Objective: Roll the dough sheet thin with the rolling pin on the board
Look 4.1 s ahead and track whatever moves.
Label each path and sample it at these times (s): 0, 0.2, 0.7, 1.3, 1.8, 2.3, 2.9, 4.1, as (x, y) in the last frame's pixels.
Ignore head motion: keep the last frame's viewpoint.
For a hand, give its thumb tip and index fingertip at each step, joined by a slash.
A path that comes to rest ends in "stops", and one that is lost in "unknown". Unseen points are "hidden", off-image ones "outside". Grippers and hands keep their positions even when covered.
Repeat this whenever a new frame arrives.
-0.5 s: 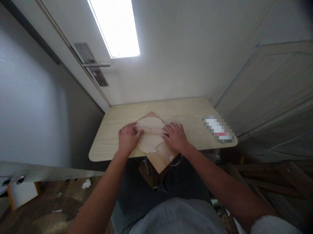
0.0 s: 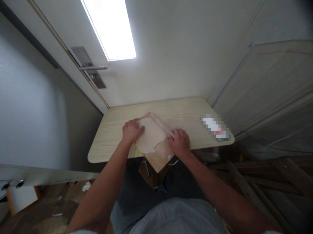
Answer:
pale dough sheet: (151, 135) (153, 138) (158, 142) (157, 147) (158, 148) (161, 145) (159, 146) (159, 146)
wooden rolling pin: (164, 127) (166, 125) (166, 122) (167, 125) (164, 119) (163, 119) (147, 143) (145, 138)
left hand: (142, 127)/(138, 120) (142, 130)/(137, 126) (143, 147)/(139, 141) (140, 148)/(140, 141) (144, 144)/(141, 138) (148, 140)/(147, 133) (138, 148)/(136, 144) (136, 134)/(136, 130)
right hand: (169, 134)/(172, 133) (169, 133)/(172, 132) (171, 129)/(173, 130) (170, 132)/(172, 132) (166, 126)/(169, 125) (166, 125)/(168, 124) (155, 144)/(153, 138) (147, 124)/(149, 120)

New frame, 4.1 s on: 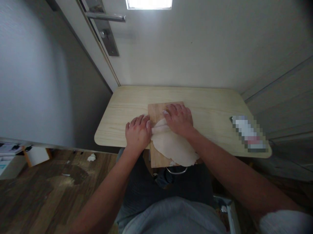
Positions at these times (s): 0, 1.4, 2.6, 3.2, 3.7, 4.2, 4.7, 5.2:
wooden rolling pin: (160, 129) (166, 129) (162, 119) (163, 119) (167, 125) (169, 131) (165, 120) (164, 117)
left hand: (150, 123)/(150, 117) (157, 126)/(156, 114) (154, 102)/(151, 103) (156, 106)/(153, 106) (161, 123)/(158, 115) (165, 130)/(161, 120) (161, 111)/(158, 107) (158, 102)/(155, 104)
right hand: (165, 112)/(167, 108) (172, 121)/(174, 111) (163, 101)/(169, 98) (165, 103)/(171, 99) (172, 119)/(175, 110) (175, 127)/(180, 115) (170, 108)/(173, 101) (167, 100)/(171, 96)

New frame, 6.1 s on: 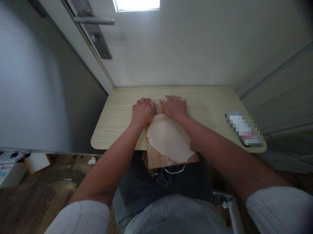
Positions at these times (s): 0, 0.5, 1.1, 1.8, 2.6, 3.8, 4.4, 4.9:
wooden rolling pin: (160, 117) (163, 123) (165, 137) (172, 126) (170, 118) (169, 112) (169, 114) (171, 121)
left hand: (153, 103)/(151, 104) (158, 120)/(155, 113) (170, 142)/(168, 135) (176, 122)/(169, 112) (172, 106)/(166, 106) (167, 98)/(163, 102) (167, 102)/(163, 102) (172, 117)/(167, 109)
right hand: (162, 100)/(167, 97) (168, 117)/(172, 108) (180, 131)/(181, 122) (180, 112)/(182, 107) (176, 103)/(178, 100) (171, 97)/(175, 100) (175, 102)/(178, 98) (179, 115)/(181, 107)

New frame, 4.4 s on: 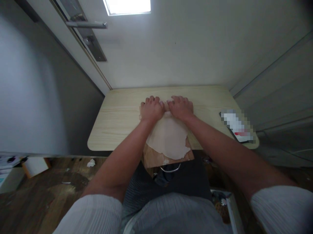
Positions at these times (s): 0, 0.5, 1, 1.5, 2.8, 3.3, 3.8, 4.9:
wooden rolling pin: (165, 114) (167, 120) (169, 136) (163, 139) (157, 125) (154, 122) (151, 118) (161, 133)
left hand: (162, 102)/(159, 102) (166, 116)/(162, 109) (167, 142)/(165, 133) (163, 147)/(157, 136) (152, 123)/(151, 116) (147, 115)/(146, 108) (145, 107)/(144, 107) (161, 140)/(156, 131)
right hand: (170, 102)/(173, 98) (174, 114)/(176, 107) (181, 134)/(183, 124) (167, 122)/(168, 113) (155, 104)/(159, 100) (151, 103)/(155, 100) (147, 96)/(154, 96) (169, 126)/(169, 116)

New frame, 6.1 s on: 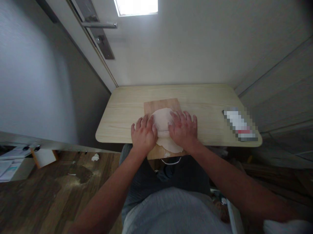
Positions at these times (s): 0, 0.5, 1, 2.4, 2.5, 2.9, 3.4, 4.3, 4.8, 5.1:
wooden rolling pin: (163, 135) (163, 128) (163, 124) (161, 118) (161, 118) (162, 121) (163, 133) (161, 116) (161, 112) (161, 110)
left hand: (155, 126)/(154, 116) (155, 119)/(154, 111) (154, 116)/(153, 109) (150, 100)/(148, 101) (150, 99)/(148, 100) (151, 106)/(151, 106) (155, 125)/(154, 118) (153, 102)/(153, 100) (151, 96)/(150, 97) (151, 94)/(150, 95)
right hand: (171, 123)/(172, 112) (170, 116)/(171, 108) (166, 112)/(170, 109) (161, 102)/(168, 101) (161, 102)/(168, 100) (166, 108)/(170, 102) (170, 124)/(173, 114) (165, 101)/(168, 96) (162, 94)/(169, 93) (162, 92)/(169, 92)

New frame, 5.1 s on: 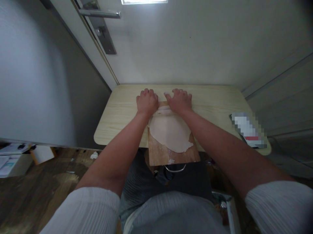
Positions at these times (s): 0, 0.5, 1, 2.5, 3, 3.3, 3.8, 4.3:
wooden rolling pin: (164, 112) (165, 115) (167, 126) (166, 108) (166, 106) (165, 105) (165, 105) (167, 111)
left hand: (155, 95)/(153, 95) (158, 99)/(156, 101) (162, 120)/(158, 113) (160, 97)/(158, 97) (159, 92)/(156, 93) (158, 89)/(155, 91) (158, 90)/(155, 93) (160, 100)/(158, 100)
right hand: (167, 93)/(174, 93) (167, 98)/(174, 97) (173, 113)/(177, 106) (168, 91)/(175, 91) (167, 85)/(174, 88) (167, 83)/(174, 86) (167, 86)/(174, 88) (170, 96)/(176, 93)

